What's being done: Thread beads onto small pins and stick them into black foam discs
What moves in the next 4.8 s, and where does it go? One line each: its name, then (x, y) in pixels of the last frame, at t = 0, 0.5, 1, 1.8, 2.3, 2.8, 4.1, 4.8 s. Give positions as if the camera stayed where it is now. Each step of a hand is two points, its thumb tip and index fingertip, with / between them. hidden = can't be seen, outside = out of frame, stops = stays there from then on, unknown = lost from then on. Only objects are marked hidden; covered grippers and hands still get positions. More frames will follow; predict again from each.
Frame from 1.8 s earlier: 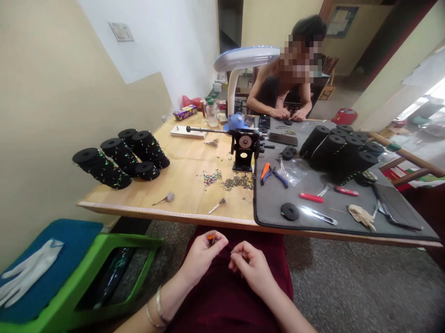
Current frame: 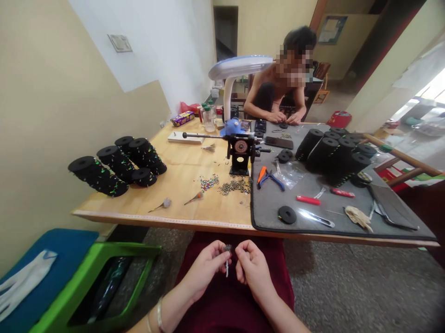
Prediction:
right hand: (237, 245)/(238, 253) (231, 249)/(235, 256) (231, 249)/(235, 256) (230, 252)/(234, 263) (230, 249)/(235, 258) (238, 244)/(240, 253) stops

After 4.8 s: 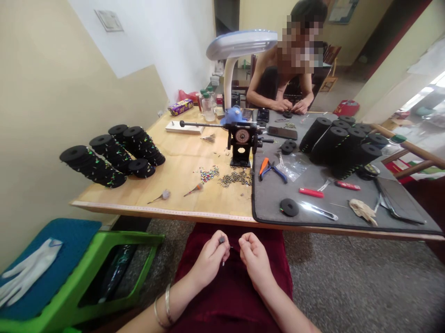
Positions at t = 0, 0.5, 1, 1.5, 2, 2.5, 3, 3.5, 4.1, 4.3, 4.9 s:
right hand: (240, 237)/(243, 245) (240, 237)/(243, 245) (239, 238)/(242, 245) (242, 237)/(244, 244) (242, 236)/(245, 244) (242, 237)/(244, 245) (243, 235)/(245, 243) (235, 245)/(235, 249) stops

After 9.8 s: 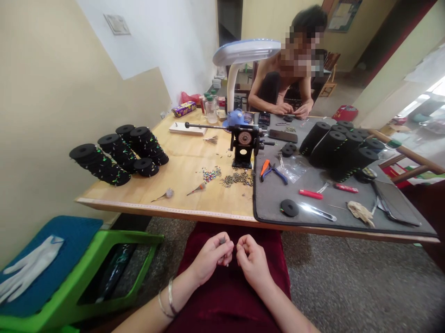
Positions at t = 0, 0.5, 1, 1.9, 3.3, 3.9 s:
left hand: (232, 245)/(226, 250) (230, 250)/(227, 247) (230, 248)/(229, 248) (228, 238)/(230, 240) (232, 239)/(229, 247) (231, 240)/(225, 242)
right hand: (238, 245)/(239, 251) (239, 247)/(239, 251) (239, 246)/(240, 251) (238, 251)/(238, 258) (234, 240)/(232, 240) (239, 235)/(242, 242)

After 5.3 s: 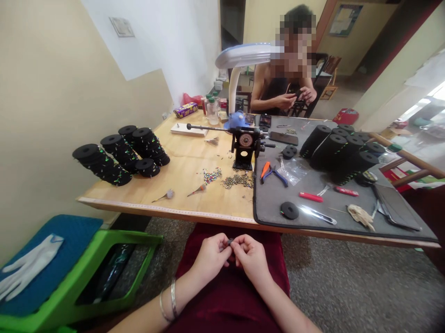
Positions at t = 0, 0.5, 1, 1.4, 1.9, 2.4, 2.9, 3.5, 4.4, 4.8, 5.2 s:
gray-headed tool with white stem: (230, 242) (231, 245) (227, 244) (225, 242) (224, 239) (224, 239) (225, 241) (228, 241) (228, 242) (222, 240) (212, 230)
left hand: (234, 246)/(229, 251) (237, 243)/(232, 246) (235, 241)/(231, 245) (233, 239)/(228, 243) (234, 239)/(228, 244) (233, 240)/(228, 243) (232, 242)/(229, 245) (234, 242)/(231, 246) (232, 249)/(233, 249) (235, 242)/(235, 245) (221, 231)/(224, 232)
right hand: (232, 242)/(234, 248) (235, 239)/(239, 245) (235, 240)/(237, 246) (231, 244)/(234, 253) (230, 246)/(234, 254) (230, 246)/(234, 255) (234, 241)/(236, 250) (242, 235)/(245, 244) (240, 237)/(244, 245) (236, 241)/(238, 247) (237, 252)/(240, 255)

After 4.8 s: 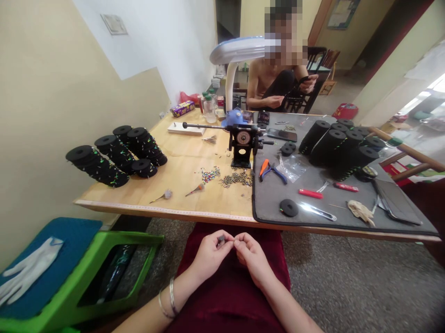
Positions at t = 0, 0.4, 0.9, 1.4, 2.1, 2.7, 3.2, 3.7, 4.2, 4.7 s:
gray-headed tool with white stem: (221, 240) (210, 230) (215, 238) (217, 237) hidden hidden (216, 207) stops
left hand: (234, 241)/(234, 244) (220, 230)/(223, 231) (231, 241)/(230, 246) (230, 236)/(228, 245) (218, 207)/(220, 206) (244, 195)/(247, 197) (244, 220)/(243, 218) (234, 232)/(235, 233) (234, 232)/(237, 237) (234, 233)/(236, 237)
right hand: (235, 240)/(238, 246) (237, 251)/(240, 253) (232, 245)/(236, 252) (230, 237)/(229, 239) (240, 232)/(243, 238) (254, 231)/(255, 236) (248, 239)/(249, 247) (233, 243)/(238, 252) stops

